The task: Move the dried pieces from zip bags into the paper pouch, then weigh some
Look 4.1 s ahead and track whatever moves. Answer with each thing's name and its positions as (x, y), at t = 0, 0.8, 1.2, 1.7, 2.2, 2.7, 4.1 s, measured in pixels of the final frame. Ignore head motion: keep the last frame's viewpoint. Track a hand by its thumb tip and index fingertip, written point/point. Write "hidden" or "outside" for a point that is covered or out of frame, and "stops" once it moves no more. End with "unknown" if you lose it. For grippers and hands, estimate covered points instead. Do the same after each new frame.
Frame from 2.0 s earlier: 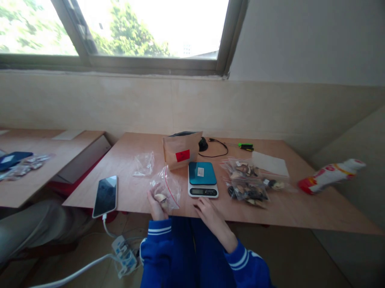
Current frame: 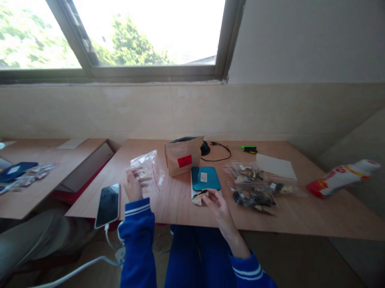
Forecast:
clear zip bag: (254, 194) (254, 194) (254, 194) (254, 194) (254, 194) (257, 198) (227, 225)
pale and dark dried pieces: (199, 198) (205, 158) (186, 133) (193, 150) hidden hidden hidden
left hand: (127, 170)/(141, 168) (156, 169)/(153, 166) (180, 148)/(180, 138) (186, 162)/(188, 160) (180, 160)/(176, 146) (209, 209)/(213, 209) (225, 223)/(228, 220)
right hand: (204, 196)/(204, 191) (209, 156)/(208, 152) (186, 131)/(185, 128) (195, 148)/(188, 148) (252, 184)/(247, 177) (250, 187)/(245, 182) (236, 225)/(225, 215)

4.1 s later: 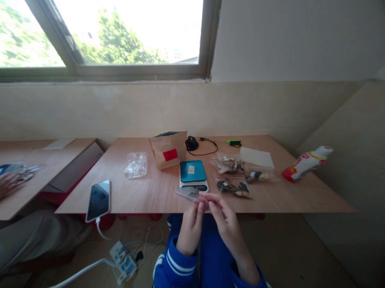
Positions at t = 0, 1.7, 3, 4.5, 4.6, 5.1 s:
clear zip bag: (192, 194) (199, 194) (161, 178) (140, 163) stops
tan and dark dried pieces: hidden hidden (168, 180) (172, 137) (170, 139) (168, 143)
right hand: (211, 203)/(203, 196) (213, 180)/(210, 177) (165, 188)/(166, 178) (171, 139)/(169, 134) (171, 141)/(168, 137) (173, 143)/(169, 139)

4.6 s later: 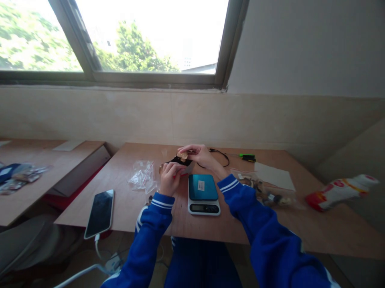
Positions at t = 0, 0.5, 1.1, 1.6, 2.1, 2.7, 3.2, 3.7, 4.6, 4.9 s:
brown paper pouch with red label: (183, 167) (183, 167) (181, 168) (175, 172) (176, 169) (179, 164) (181, 163) (177, 161) stops
clear zip bag: (153, 193) (153, 193) (153, 193) (153, 193) (153, 193) (153, 193) (153, 193) (157, 201) (161, 208) (162, 208)
left hand: (181, 168)/(185, 168) (181, 168)/(184, 167) (179, 168)/(181, 162) (157, 170)/(163, 168) (157, 172)/(158, 170) (173, 147)/(173, 145) (181, 152)/(183, 145) (167, 197)/(163, 200) (155, 204)/(156, 201) (155, 203)/(156, 200)
right hand: (184, 156)/(181, 151) (187, 159)/(183, 154) (167, 158)/(163, 161) (172, 163)/(173, 162) (178, 159)/(177, 160) (182, 151)/(178, 149) (192, 147)/(188, 144) (181, 201)/(175, 199) unknown

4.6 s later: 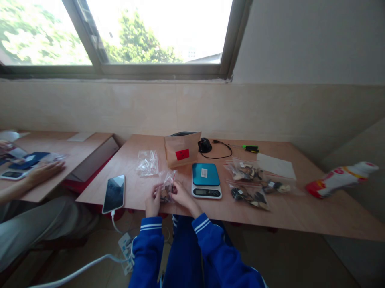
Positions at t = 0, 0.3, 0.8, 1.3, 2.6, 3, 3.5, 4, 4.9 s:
clear zip bag: (168, 188) (168, 188) (171, 186) (171, 188) (168, 191) (171, 187) (182, 183) (182, 189) (175, 189)
dark dried pieces: hidden (176, 189) (187, 157) (186, 130) hidden hidden hidden hidden hidden
left hand: (162, 187)/(163, 185) (162, 186)/(163, 185) (161, 189)/(162, 187) (160, 188)/(161, 187) (157, 190)/(157, 190) (161, 187)/(162, 186) (172, 184)/(175, 182) (176, 182)/(177, 181) (164, 178)/(167, 178)

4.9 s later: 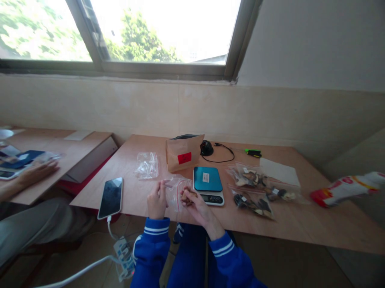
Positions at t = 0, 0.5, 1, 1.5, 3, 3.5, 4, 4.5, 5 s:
clear zip bag: (176, 195) (147, 162) (149, 165) stops
clear zip bag: (247, 176) (247, 176) (247, 176) hidden (242, 174) (249, 180) (229, 232) (198, 220) (195, 220)
brown dried pieces: (186, 198) (203, 196) (209, 180) (190, 133) hidden hidden hidden hidden hidden
left hand: (164, 183)/(167, 182) (135, 157)/(129, 157) (158, 167)/(156, 161) (185, 146)/(185, 138) (182, 155)/(182, 144) (191, 199)/(193, 198) (215, 217)/(211, 217) (204, 212)/(202, 212) (201, 214)/(200, 220)
right hand: (186, 193)/(184, 188) (206, 189)/(203, 186) (211, 174)/(207, 171) (188, 128)/(184, 126) (240, 173)/(238, 166) (258, 176)/(251, 173) (229, 201)/(225, 191) (208, 217)/(195, 203) (201, 221)/(193, 207)

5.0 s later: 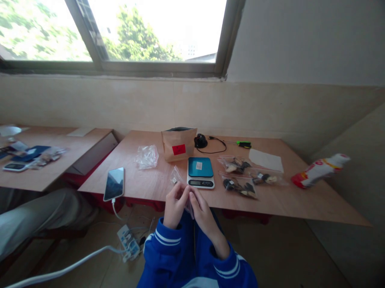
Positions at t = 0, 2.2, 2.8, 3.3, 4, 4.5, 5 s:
clear zip bag: (182, 186) (196, 188) (190, 190) (184, 187) (176, 182) (172, 183) (168, 184)
brown and white dried pieces: hidden hidden hidden (189, 185) (185, 115) (181, 123) (179, 127)
left hand: (190, 188)/(190, 194) (187, 188)/(192, 185) (180, 182)/(186, 184) (174, 176)/(184, 181) (165, 175)/(175, 180) unknown
right hand: (190, 193)/(184, 186) (208, 185)/(206, 182) (185, 196)/(185, 183) (180, 188)/(178, 180) (183, 121)/(179, 118) (182, 125)/(175, 121) (184, 130)/(178, 125)

